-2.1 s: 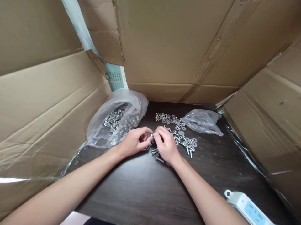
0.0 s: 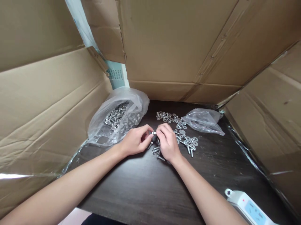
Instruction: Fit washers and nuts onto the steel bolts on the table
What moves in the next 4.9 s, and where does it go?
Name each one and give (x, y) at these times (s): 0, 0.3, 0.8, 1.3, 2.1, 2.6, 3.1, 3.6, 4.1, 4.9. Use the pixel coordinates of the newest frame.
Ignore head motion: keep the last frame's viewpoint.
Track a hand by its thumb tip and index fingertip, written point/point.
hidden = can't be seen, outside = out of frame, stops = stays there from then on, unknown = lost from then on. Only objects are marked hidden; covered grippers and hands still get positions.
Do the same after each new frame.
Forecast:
left hand: (152, 137)/(153, 134) (153, 138)/(153, 136) (152, 137)/(152, 135) (153, 136)/(153, 134) (153, 136)/(154, 133) (152, 135)/(153, 132) (153, 136)/(154, 132) (152, 136)/(153, 133) (152, 136)/(153, 134) (151, 139)/(150, 140)

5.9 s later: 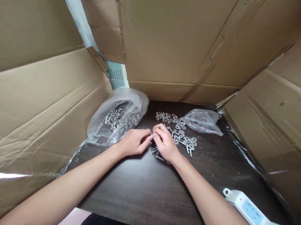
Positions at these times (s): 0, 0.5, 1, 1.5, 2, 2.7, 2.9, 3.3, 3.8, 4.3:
steel bolt with washer and nut: (151, 136) (152, 136) (150, 139) (135, 119) (117, 108) hidden hidden hidden hidden hidden
left hand: (151, 138)/(147, 142) (151, 138)/(147, 142) (150, 142)/(144, 145) (137, 120)/(129, 129) (119, 109)/(115, 110) (139, 123)/(140, 122) (153, 140)/(155, 135) (157, 146)/(162, 132) (151, 137)/(155, 130) (152, 134)/(152, 131)
right hand: (154, 132)/(154, 139) (154, 132)/(154, 139) (152, 135)/(151, 143) (157, 131)/(158, 141) (179, 124)/(175, 127) (164, 132)/(160, 131) (163, 132)/(159, 130) (163, 131)/(160, 130) (162, 127)/(159, 127) (155, 132)/(154, 130)

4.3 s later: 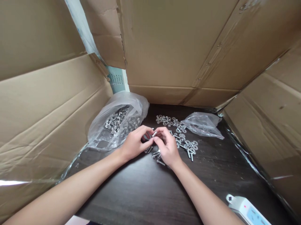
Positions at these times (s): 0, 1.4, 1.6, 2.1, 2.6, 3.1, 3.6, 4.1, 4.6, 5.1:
left hand: (153, 138)/(153, 135) (150, 140)/(151, 138) (149, 140)/(151, 137) (151, 139)/(152, 137) (152, 137)/(152, 136) (151, 137)/(152, 136) (151, 137)/(152, 136) (149, 133)/(151, 132) (150, 134)/(151, 133) (151, 135)/(152, 134)
right hand: (156, 136)/(155, 134) (159, 137)/(156, 135) (158, 135)/(155, 134) (157, 135)/(154, 134) (158, 133)/(155, 132) (157, 133)/(154, 131) (156, 135)/(152, 134) (160, 121)/(159, 122) (159, 125)/(158, 126) (156, 128)/(156, 128)

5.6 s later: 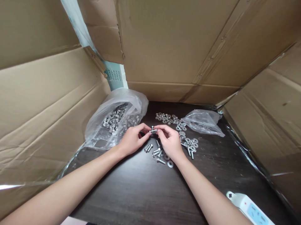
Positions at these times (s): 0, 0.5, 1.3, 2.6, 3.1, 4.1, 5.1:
right hand: (157, 129)/(153, 128) (158, 131)/(152, 130) (155, 133)/(150, 129) (154, 133)/(149, 131) (154, 134)/(148, 131) (153, 133)/(152, 134) (154, 134)/(151, 133)

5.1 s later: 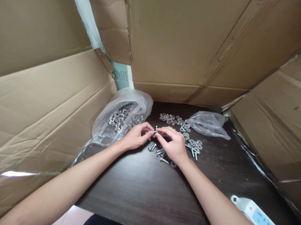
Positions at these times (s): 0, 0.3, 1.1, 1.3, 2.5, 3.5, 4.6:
right hand: (158, 134)/(155, 132) (159, 131)/(161, 140) (156, 135)/(156, 132) (155, 135)/(159, 142) (155, 134)/(155, 136) (158, 135)/(155, 125) (158, 136)/(157, 126)

